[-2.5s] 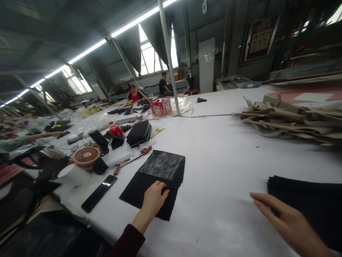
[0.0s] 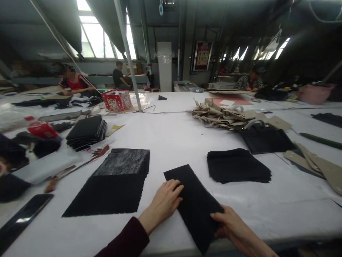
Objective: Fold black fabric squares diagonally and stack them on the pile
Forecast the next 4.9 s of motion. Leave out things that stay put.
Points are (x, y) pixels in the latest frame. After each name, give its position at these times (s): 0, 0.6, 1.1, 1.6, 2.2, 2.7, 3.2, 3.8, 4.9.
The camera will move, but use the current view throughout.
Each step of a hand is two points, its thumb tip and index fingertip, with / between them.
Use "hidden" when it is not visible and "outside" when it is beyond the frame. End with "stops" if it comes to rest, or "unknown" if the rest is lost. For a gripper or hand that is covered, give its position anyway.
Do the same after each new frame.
black fabric piece: (196, 203) (198, 213) (188, 213) (182, 207) (183, 211) (183, 212) (185, 211) (184, 210) (180, 203)
left hand: (180, 198)/(185, 189) (179, 199)/(184, 192) (177, 194)/(182, 189) (166, 175)/(169, 174) (164, 178)/(162, 181) (144, 216)/(149, 219) (175, 188)/(182, 184) (176, 183)/(181, 180) (172, 182)/(179, 173)
right hand: (209, 213)/(206, 210) (206, 184)/(207, 188) (186, 183)/(185, 182) (185, 189)/(182, 189) (185, 190)/(181, 188) (184, 187)/(181, 182) (185, 183)/(181, 181) (185, 178)/(181, 177) (182, 182)/(177, 176)

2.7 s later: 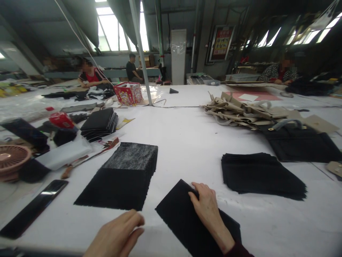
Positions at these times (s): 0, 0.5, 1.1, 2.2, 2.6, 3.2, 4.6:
black fabric piece: (191, 221) (194, 221) (193, 219) (188, 210) (187, 208) (188, 209) (193, 212)
left hand: (148, 222)/(153, 225) (183, 192)/(191, 189) (184, 187)/(190, 184) (180, 185)/(188, 176) (180, 184)/(188, 175) (178, 179)/(183, 170) (180, 184)/(184, 182)
right hand: (194, 192)/(191, 186) (195, 187)/(190, 184) (194, 182)/(190, 180) (192, 187)/(186, 179) (192, 186)/(186, 178) (193, 187)/(186, 180) (196, 184)/(192, 180)

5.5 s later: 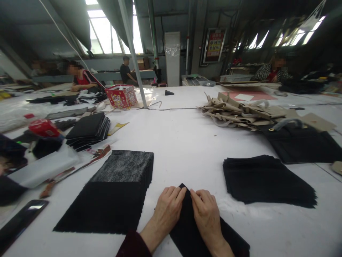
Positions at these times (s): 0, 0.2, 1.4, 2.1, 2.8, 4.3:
black fabric piece: (192, 232) (191, 231) (189, 226) (189, 224) (195, 232) (199, 244)
left hand: (181, 198)/(187, 190) (179, 199)/(190, 187) (177, 198)/(187, 186) (179, 196)/(187, 186) (180, 198)/(189, 190) (184, 204)/(197, 193)
right hand: (195, 197)/(190, 192) (194, 199)/(189, 191) (195, 200)/(188, 191) (194, 200)/(187, 191) (196, 200)/(190, 193) (208, 210)/(201, 206)

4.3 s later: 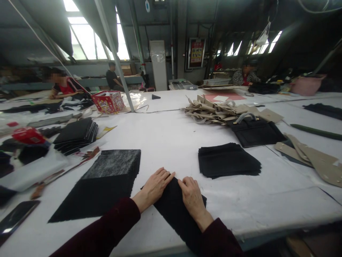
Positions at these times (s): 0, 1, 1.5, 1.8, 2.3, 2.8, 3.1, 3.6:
black fabric piece: (175, 209) (181, 210) (185, 212) (187, 212) (189, 212) (192, 209) (191, 209) (184, 200)
left hand: (164, 184)/(175, 174) (171, 189)/(185, 183) (177, 191)/(191, 186) (179, 194)/(192, 188) (180, 196)/(199, 192) (180, 196)/(201, 193) (179, 197)/(200, 193) (171, 178)/(173, 179)
right hand: (182, 185)/(177, 183) (194, 194)/(188, 191) (198, 197)/(192, 194) (200, 200)/(195, 196) (205, 204)/(200, 199) (217, 213)/(210, 209) (210, 209)/(203, 195) (205, 201)/(200, 199)

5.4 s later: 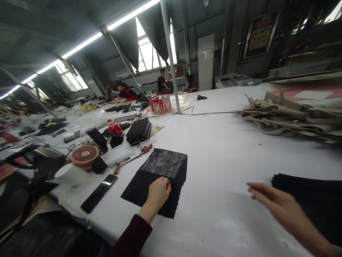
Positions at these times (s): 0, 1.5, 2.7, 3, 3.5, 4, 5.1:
black fabric piece: (147, 193) hidden (227, 247) (225, 239) (224, 237) (223, 236) outside
right hand: (255, 193)/(251, 189) (190, 196)/(186, 194) (226, 210)/(220, 202) (225, 212)/(219, 202) (225, 212)/(218, 201) (224, 211)/(217, 202) (236, 220)/(227, 211)

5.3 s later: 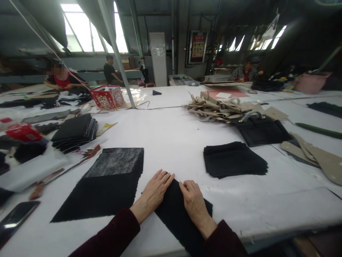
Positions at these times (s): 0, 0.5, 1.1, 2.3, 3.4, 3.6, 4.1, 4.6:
black fabric piece: (178, 213) (180, 215) (182, 217) (185, 219) (188, 219) stops
left hand: (164, 187)/(176, 177) (168, 190)/(180, 181) (175, 193)/(187, 186) (182, 200)/(196, 194) (185, 205)/(205, 200) (185, 206)/(206, 201) (184, 204)/(207, 202) (185, 206)/(208, 202)
right hand: (184, 189)/(179, 184) (189, 194)/(184, 186) (193, 198)/(188, 191) (203, 206)/(198, 198) (211, 214)/(206, 202) (213, 214)/(208, 202) (216, 216)/(209, 204) (224, 221)/(215, 209)

